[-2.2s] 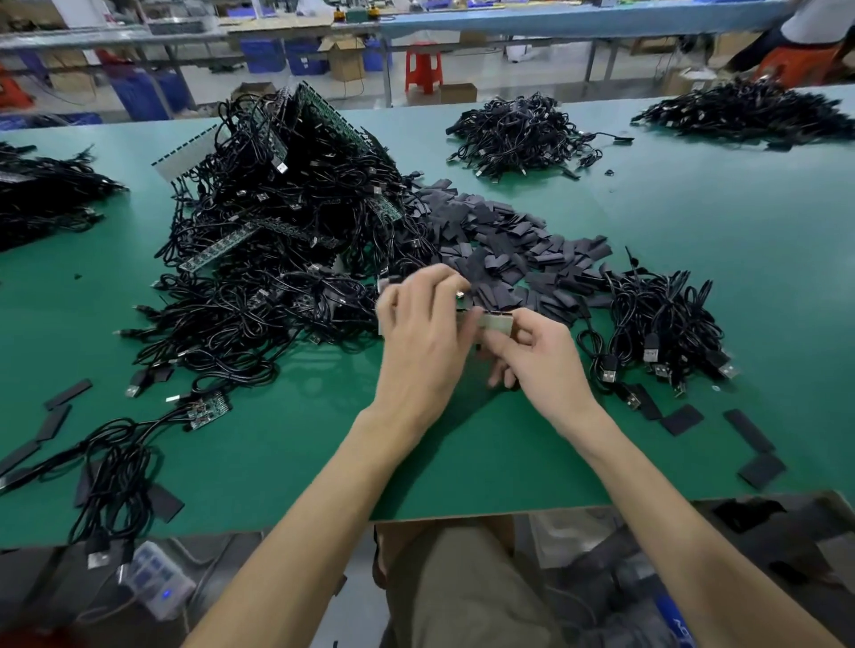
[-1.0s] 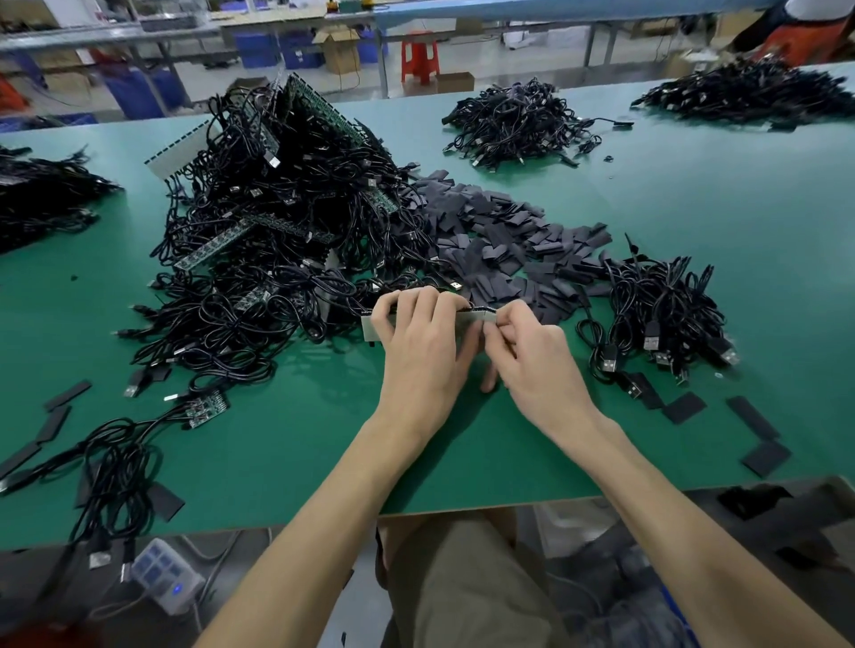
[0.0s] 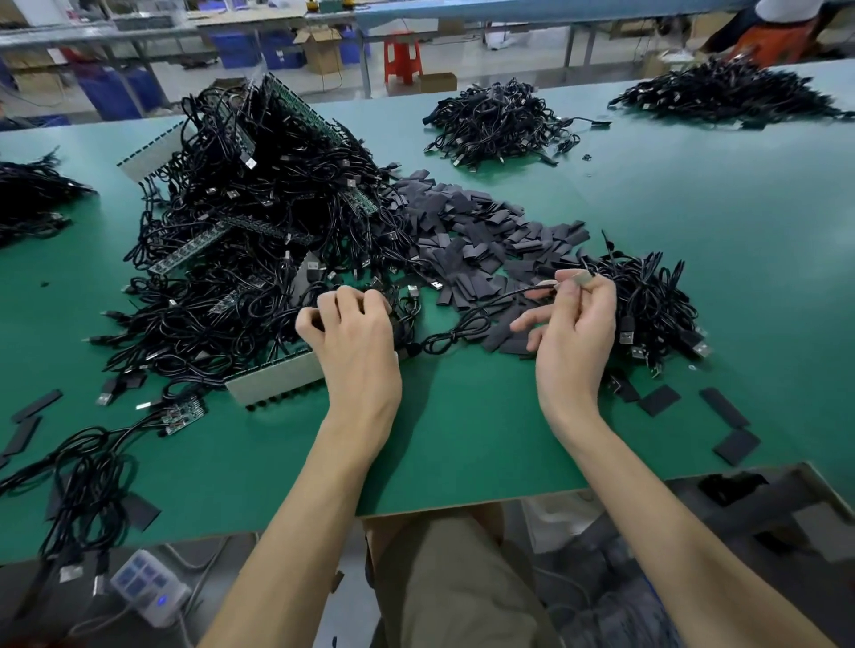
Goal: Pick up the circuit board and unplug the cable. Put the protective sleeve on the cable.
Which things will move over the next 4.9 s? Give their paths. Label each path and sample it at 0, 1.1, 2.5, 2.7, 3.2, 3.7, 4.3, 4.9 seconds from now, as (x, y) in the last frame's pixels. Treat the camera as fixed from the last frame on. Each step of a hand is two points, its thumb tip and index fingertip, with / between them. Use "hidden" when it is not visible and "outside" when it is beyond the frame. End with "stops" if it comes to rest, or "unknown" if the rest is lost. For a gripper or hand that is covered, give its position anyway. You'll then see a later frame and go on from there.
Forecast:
long circuit board strip with cables: (297, 373) (307, 386) (308, 399) stops
black USB cable with small board: (481, 318) (487, 334) (482, 391) (477, 389) (460, 299) (470, 304) (465, 299) (476, 310)
flat dark grey sleeve: hidden hidden hidden hidden (486, 330) (487, 308) (488, 303) (510, 291)
left hand: (356, 354)/(374, 313) (384, 337)/(395, 345) (478, 333)/(480, 336) (468, 323)/(466, 337) (458, 303)/(471, 312) (464, 295)/(464, 335) (464, 305)/(460, 337) (464, 314)/(477, 346)
right hand: (574, 282)/(558, 283) (573, 281)/(565, 278) (472, 307)/(472, 304) (480, 304)/(479, 300) (471, 336)/(485, 310) (466, 324)/(488, 287) (473, 308)/(474, 289) (520, 285)/(514, 282)

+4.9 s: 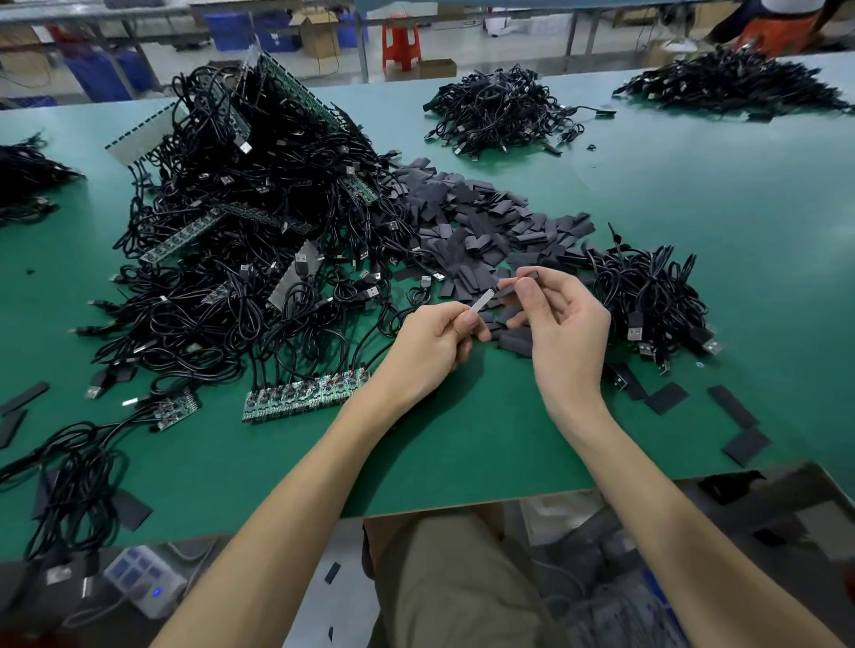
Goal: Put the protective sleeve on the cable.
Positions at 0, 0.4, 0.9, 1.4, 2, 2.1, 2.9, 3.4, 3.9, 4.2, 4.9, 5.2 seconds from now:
black USB cable with small board: (480, 303) (484, 310) (483, 312) (471, 299) (463, 302) (461, 305) (462, 316) (460, 316) (469, 305) stops
flat dark grey sleeve: (516, 285) (519, 286) (519, 287) (510, 290) (496, 304) (489, 305) (486, 315) (479, 314) (486, 293) (486, 299) stops
left hand: (467, 308)/(480, 341) (470, 312)/(484, 346) (468, 313)/(481, 347) (453, 306)/(467, 339) (434, 316)/(444, 327) (425, 321)/(441, 326) (415, 336)/(444, 329) (426, 328)/(448, 330) (446, 317)/(457, 338) (461, 309)/(461, 324) (461, 306)/(463, 323) (454, 303)/(456, 326)
right hand: (525, 278)/(520, 275) (529, 281)/(521, 278) (524, 285)/(522, 279) (502, 295)/(505, 289) (489, 309)/(487, 282) (490, 311)/(486, 284) (513, 341)/(484, 297) (491, 324)/(473, 292) (487, 300)/(482, 298) (493, 290)/(481, 305) (488, 290)/(474, 313) (488, 290)/(472, 312)

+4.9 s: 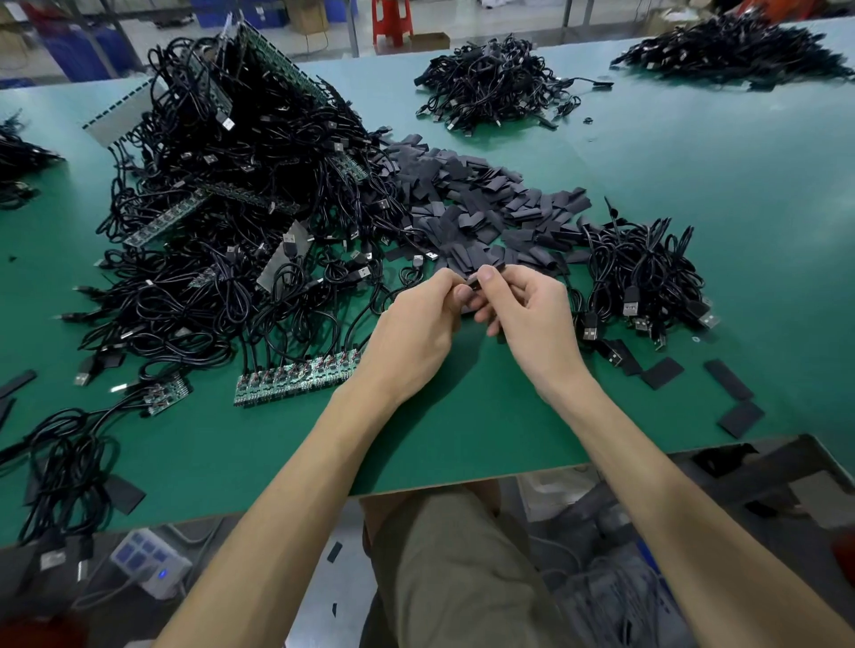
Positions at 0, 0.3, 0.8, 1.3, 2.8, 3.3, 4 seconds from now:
black USB cable with small board: (469, 282) (467, 285) (468, 286) (466, 293) (461, 328) (463, 287) (615, 281)
flat dark grey sleeve: (482, 275) (480, 278) (481, 279) (482, 281) (529, 261) (479, 146) hidden
left hand: (459, 286)/(461, 304) (451, 283)/(455, 307) (464, 289)/(465, 305) (455, 293)/(470, 304) (470, 341)/(466, 340) (473, 288)/(479, 277) (409, 311)/(423, 297)
right hand: (487, 269)/(472, 293) (487, 269)/(471, 292) (484, 272)/(470, 291) (484, 278)/(472, 297) (524, 261)/(505, 275) (511, 276)/(490, 272) (476, 298)/(461, 300)

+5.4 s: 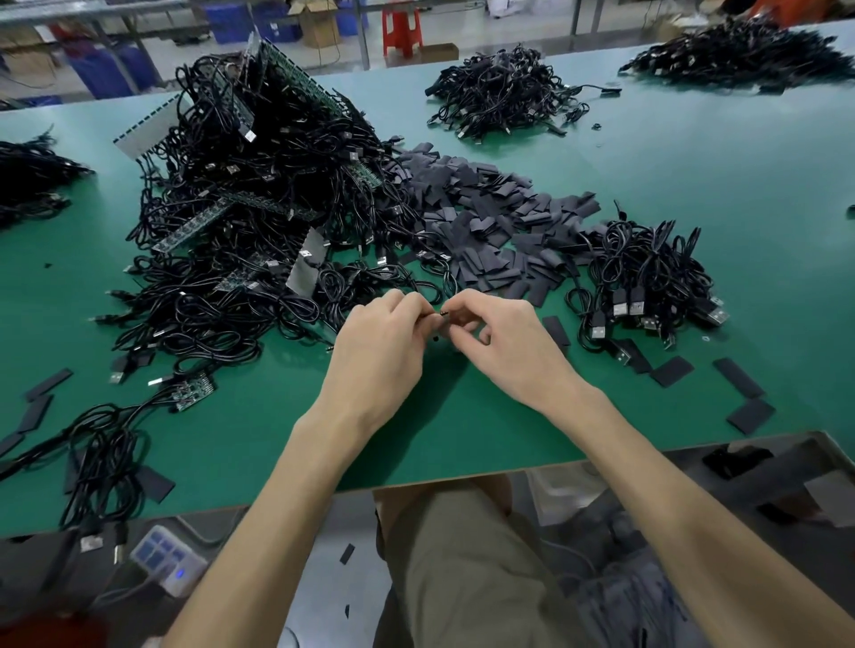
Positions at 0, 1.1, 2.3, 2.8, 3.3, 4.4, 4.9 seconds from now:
long circuit board strip with cables: (374, 334) (295, 378) (283, 403) stops
black USB cable with small board: hidden (487, 275) (478, 334) (424, 312) (454, 301) (457, 297) (457, 294)
flat dark grey sleeve: hidden hidden hidden (484, 313) (506, 297) (499, 293) (496, 293)
left hand: (433, 312)/(424, 316) (374, 340)/(364, 340) (490, 281)/(497, 303) (441, 255)/(458, 265) (457, 300)/(455, 311) (443, 293)/(446, 312) (438, 285)/(440, 314)
right hand: (452, 331)/(443, 320) (534, 260)/(534, 265) (504, 266)/(495, 277) (478, 312)/(478, 298) (504, 289)/(498, 286) (488, 293)/(486, 285) (486, 294)/(481, 283)

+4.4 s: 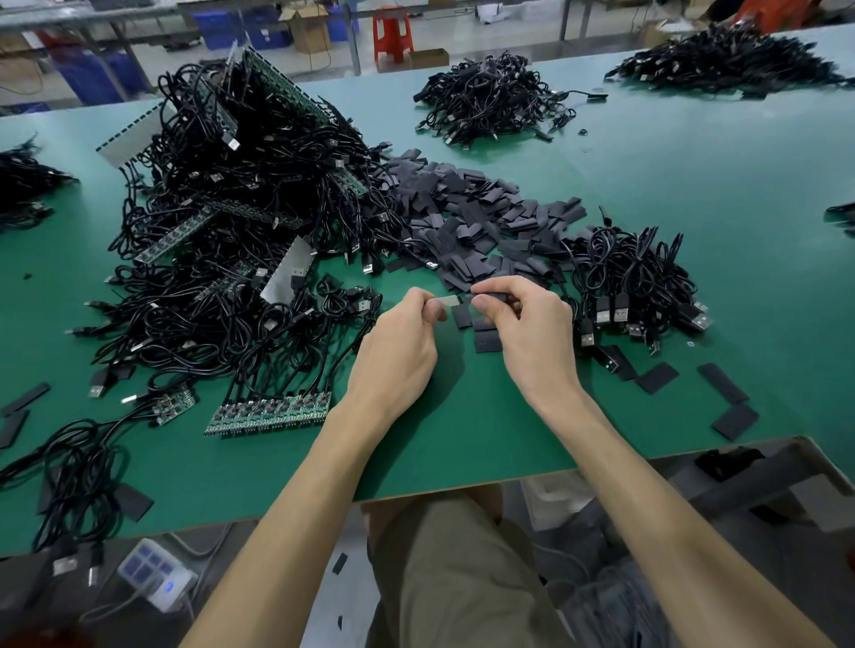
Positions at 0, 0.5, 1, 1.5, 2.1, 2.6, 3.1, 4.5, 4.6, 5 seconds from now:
black USB cable with small board: (445, 302) (445, 299) (441, 298) (451, 298) (457, 309) (452, 308) (465, 304) (460, 300) stops
left hand: (430, 298)/(434, 317) (425, 290)/(428, 319) (421, 290)/(427, 322) (442, 295)/(446, 301) (441, 308)/(449, 323) (443, 313)/(447, 330) (463, 308)/(463, 308) (456, 301)/(454, 293) (456, 302)/(455, 298) (453, 304)/(458, 302)
right hand: (476, 298)/(474, 290) (474, 299)/(469, 288) (468, 304)/(461, 293) (473, 300)/(468, 287) (472, 286)/(467, 284) (458, 305)/(457, 299) (472, 290)/(471, 287) (467, 294)/(468, 295) stops

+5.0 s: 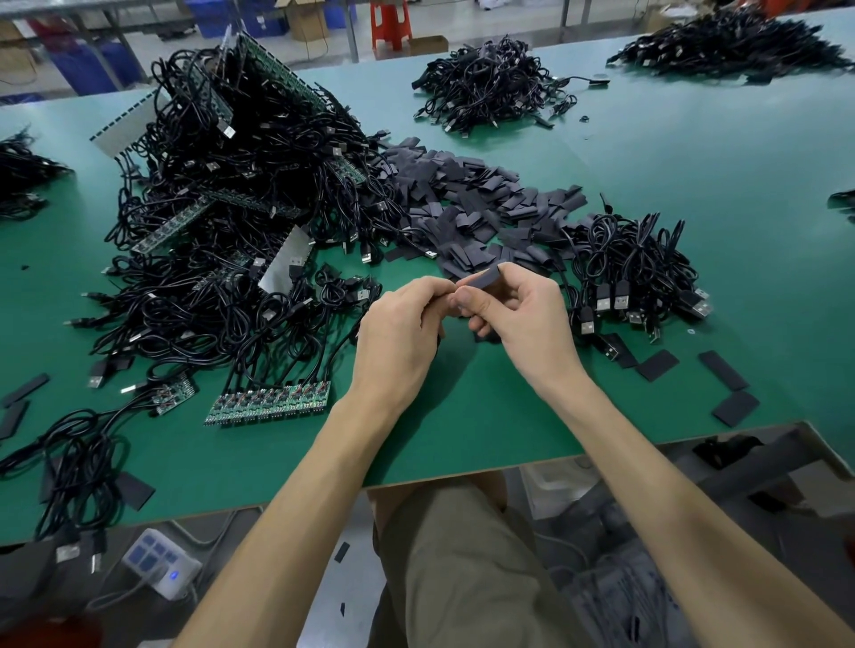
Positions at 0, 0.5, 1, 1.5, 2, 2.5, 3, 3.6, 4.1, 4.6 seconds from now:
long circuit board strip with cables: (267, 404) (267, 404) (267, 404) (267, 404) (267, 404) (312, 394) (399, 339) (395, 320) (353, 363) (345, 351)
black USB cable with small board: (452, 294) (448, 295) (471, 318) (475, 302) (555, 243) (635, 250) stops
flat dark grey sleeve: (482, 279) (479, 282) (542, 251) (535, 256) hidden hidden hidden hidden hidden hidden
grey board piece with black cables: hidden hidden hidden hidden hidden hidden hidden (434, 304) (469, 279) (529, 252)
left hand: (449, 293)/(455, 292) (446, 293)/(453, 293) (468, 298)/(468, 297) (471, 302)/(466, 309) (531, 244)/(541, 220) (341, 435)/(347, 346) (407, 301)/(409, 306) (413, 302)/(409, 312) (408, 343)/(403, 346) (331, 318)/(330, 320)
right hand: (460, 287)/(462, 289) (455, 294)/(458, 292) (527, 252)/(505, 270) (529, 256)/(496, 265) (497, 286)/(483, 311) (479, 276)/(461, 291) (433, 326)/(421, 298) (435, 312)/(456, 323) (466, 280)/(483, 297) (528, 255)/(525, 269)

